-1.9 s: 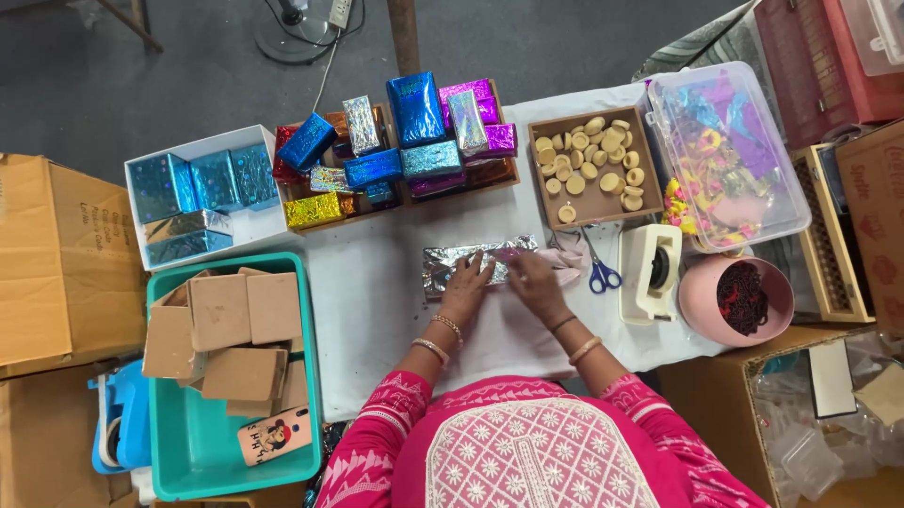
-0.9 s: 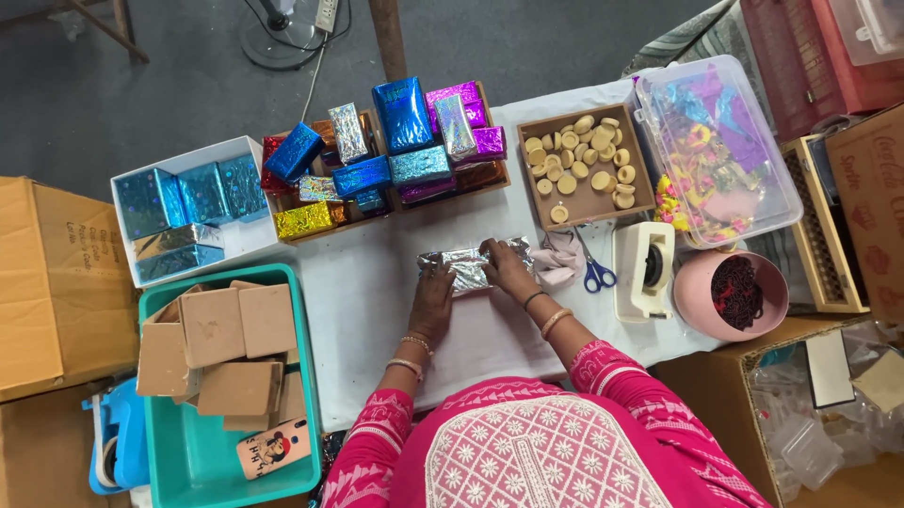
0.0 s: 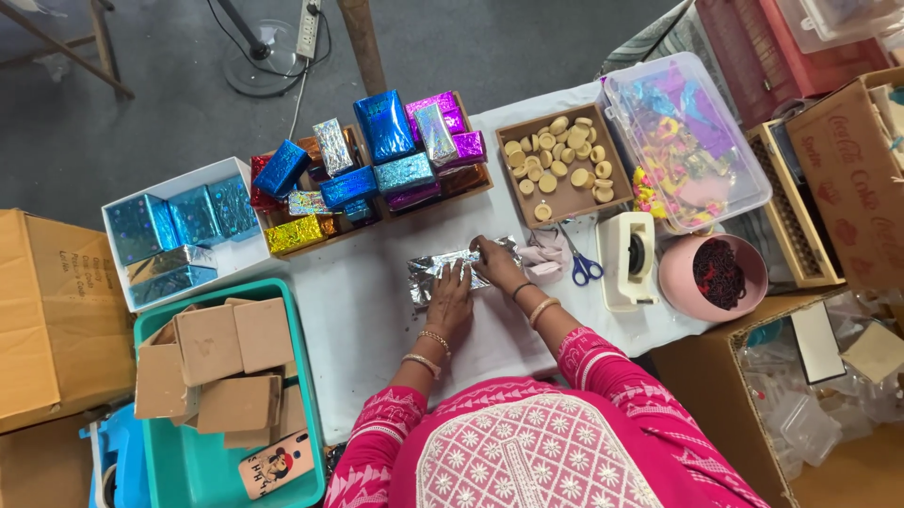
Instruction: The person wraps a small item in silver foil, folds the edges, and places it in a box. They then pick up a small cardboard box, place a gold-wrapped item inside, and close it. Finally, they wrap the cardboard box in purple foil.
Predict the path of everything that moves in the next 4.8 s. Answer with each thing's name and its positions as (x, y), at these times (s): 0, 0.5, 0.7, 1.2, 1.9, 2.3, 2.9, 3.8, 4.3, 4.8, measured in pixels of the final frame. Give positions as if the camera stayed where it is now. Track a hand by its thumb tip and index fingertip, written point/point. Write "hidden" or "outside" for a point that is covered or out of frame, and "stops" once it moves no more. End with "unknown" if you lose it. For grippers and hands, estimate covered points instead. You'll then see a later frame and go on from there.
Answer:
left hand: (467, 294)/(466, 264) (467, 295)/(467, 267) (467, 295)/(467, 265) (466, 298)/(465, 263) (462, 299)/(465, 263) (462, 296)/(463, 263) (461, 299)/(458, 266) (461, 308)/(456, 279) stops
right hand: (473, 263)/(474, 246) (499, 252)/(501, 239) (532, 264)/(539, 255) (669, 305)/(667, 300) (642, 302)/(646, 300) (643, 309)/(656, 300) (631, 313)/(633, 314) (459, 282)/(458, 273) (458, 272)/(453, 264) (460, 260)/(458, 246)

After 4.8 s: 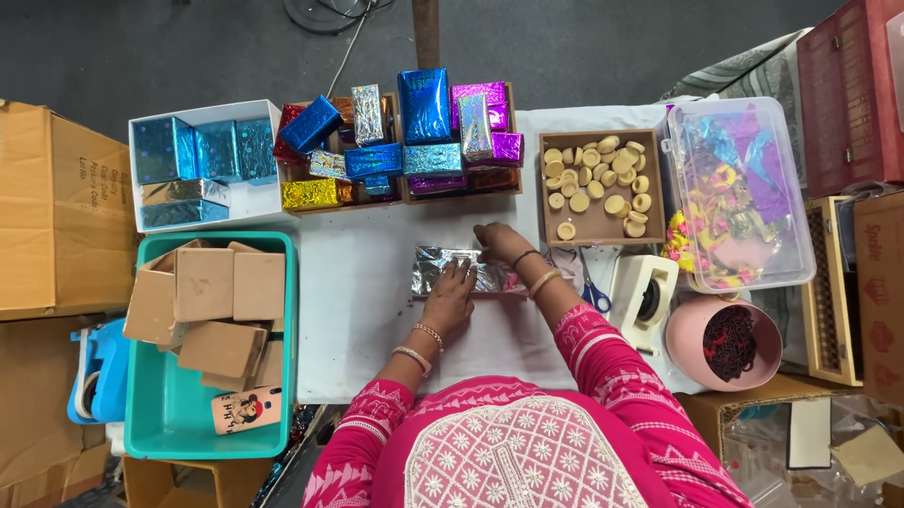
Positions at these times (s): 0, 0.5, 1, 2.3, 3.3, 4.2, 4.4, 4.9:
silver foil-wrapped box: (469, 271) (473, 270) (474, 271) (488, 251) (490, 255) (483, 246) stops
left hand: (469, 299)/(475, 266) (467, 297)/(476, 264) (459, 285)/(474, 248) (481, 258)/(476, 229) (485, 242)/(482, 233) (472, 232)/(475, 222) (473, 226)/(473, 219) (469, 244)/(465, 233)
right hand: (481, 252)/(483, 237) (488, 253)/(488, 246) (524, 307)/(523, 312) (490, 263)/(493, 232) (501, 247)/(509, 223) (490, 265)/(480, 246) (489, 264)/(482, 247) (484, 260)/(483, 244)

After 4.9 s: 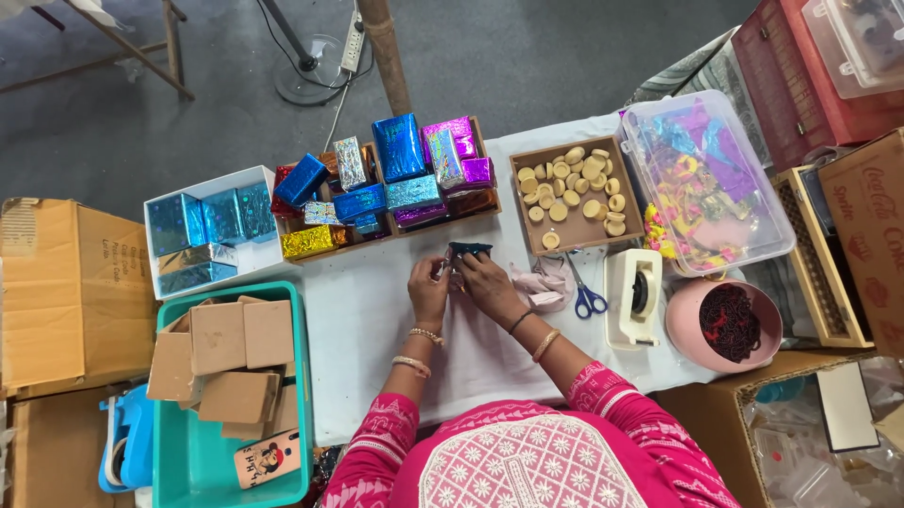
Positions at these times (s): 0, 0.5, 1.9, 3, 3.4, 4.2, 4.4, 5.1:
left hand: (448, 267)/(442, 257) (449, 268)/(450, 257) (461, 280)/(465, 253) (458, 275)/(464, 254) (459, 273)/(464, 252) (456, 271)/(463, 246) (457, 268)/(464, 250) (455, 257)/(447, 236)
right hand: (462, 279)/(459, 264) (460, 278)/(456, 256) (477, 259)/(489, 231) (491, 249)/(483, 246) (476, 268)/(489, 241) (473, 256)/(481, 242) (470, 258)/(478, 245) (469, 265)/(462, 244)

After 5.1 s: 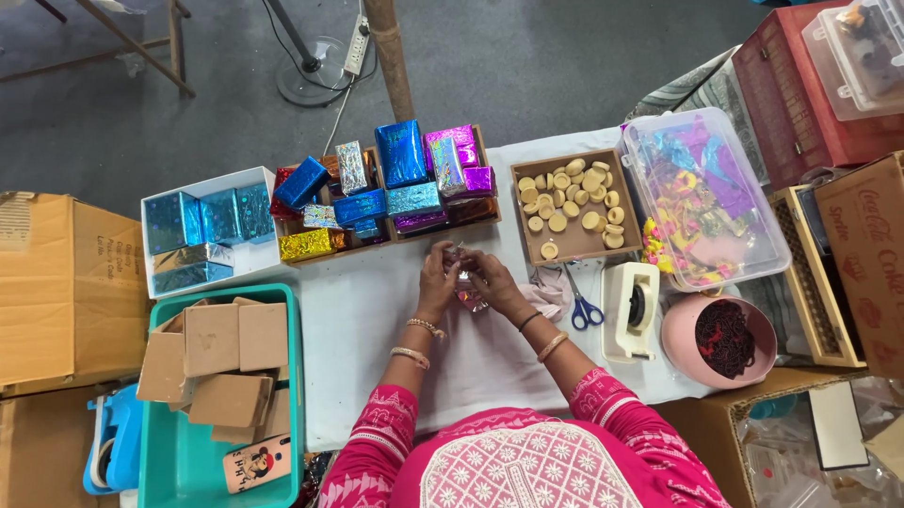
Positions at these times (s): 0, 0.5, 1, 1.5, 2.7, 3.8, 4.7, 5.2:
left hand: (458, 265)/(451, 243) (453, 263)/(446, 249) (442, 253)/(448, 240) (458, 243)/(461, 244) (452, 266)/(450, 251) (447, 267)/(450, 260) (453, 266)/(455, 255) (458, 271)/(455, 255)

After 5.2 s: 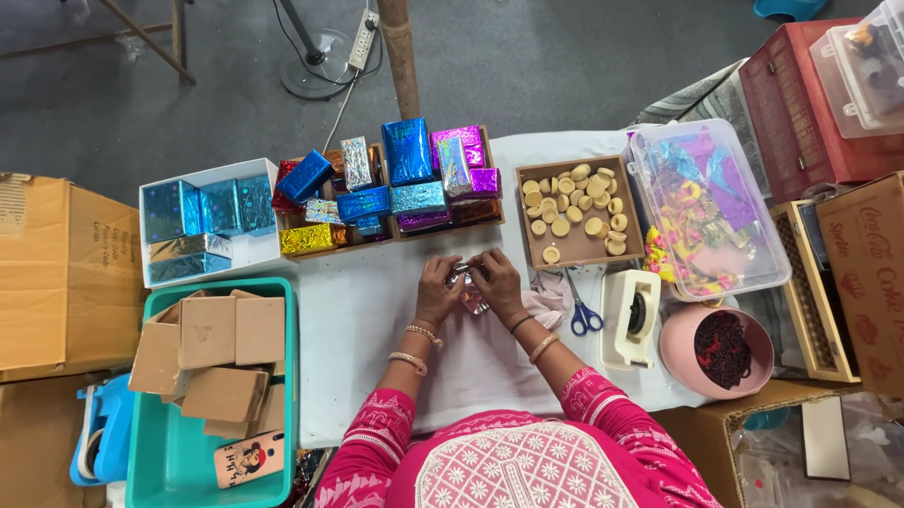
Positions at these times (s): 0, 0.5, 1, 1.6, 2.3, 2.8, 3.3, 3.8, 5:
left hand: (462, 275)/(460, 258) (457, 282)/(459, 274) (457, 291)/(461, 275) (455, 290)/(466, 268) (454, 295)/(466, 268) (451, 294)/(465, 267) (444, 292)/(465, 266) (441, 293)/(465, 266) (440, 299)/(459, 274)
right hand: (471, 268)/(473, 262) (475, 276)/(477, 272) (477, 288)/(470, 273) (480, 287)/(471, 270) (565, 326)/(575, 308) (651, 348)/(648, 343) (643, 350)/(649, 352) (650, 363)/(662, 365) (484, 284)/(489, 283)

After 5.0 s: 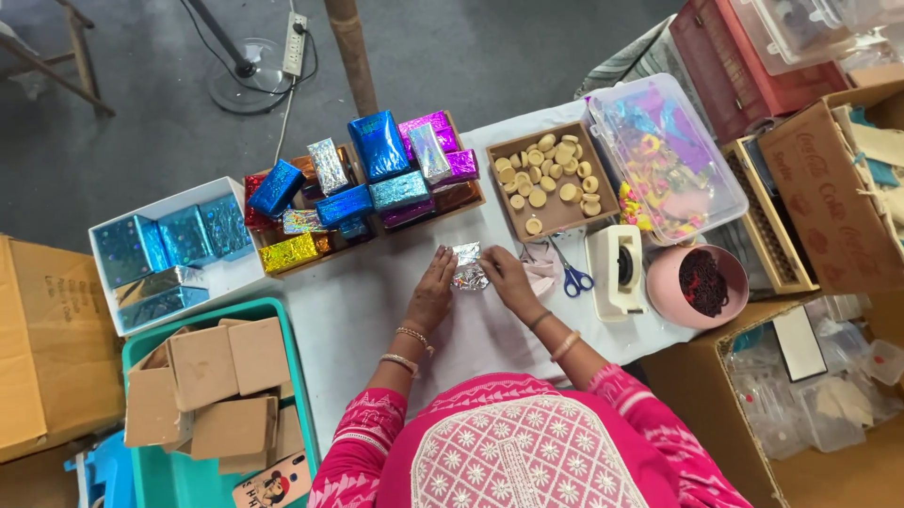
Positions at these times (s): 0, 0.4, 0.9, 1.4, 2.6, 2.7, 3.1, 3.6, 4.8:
silver foil-wrapped box: (468, 267) (461, 269) (464, 267) (466, 266) (458, 253) (458, 251) (452, 266) (451, 263) (458, 256)
left hand: (441, 284)/(456, 256) (443, 282)/(452, 254) (438, 285)/(452, 256) (438, 282)/(452, 250) (436, 275)/(429, 260) (439, 276)/(429, 259) (449, 276)/(434, 247) (453, 273)/(439, 249) (443, 252)/(440, 247)
right hand: (482, 261)/(486, 258) (456, 253)/(462, 249) (455, 255)/(464, 238) (462, 259)/(474, 242) (478, 271)/(477, 259) (475, 264)/(473, 245) (462, 275)/(459, 247) (467, 250)/(469, 242) (472, 252)/(478, 244)

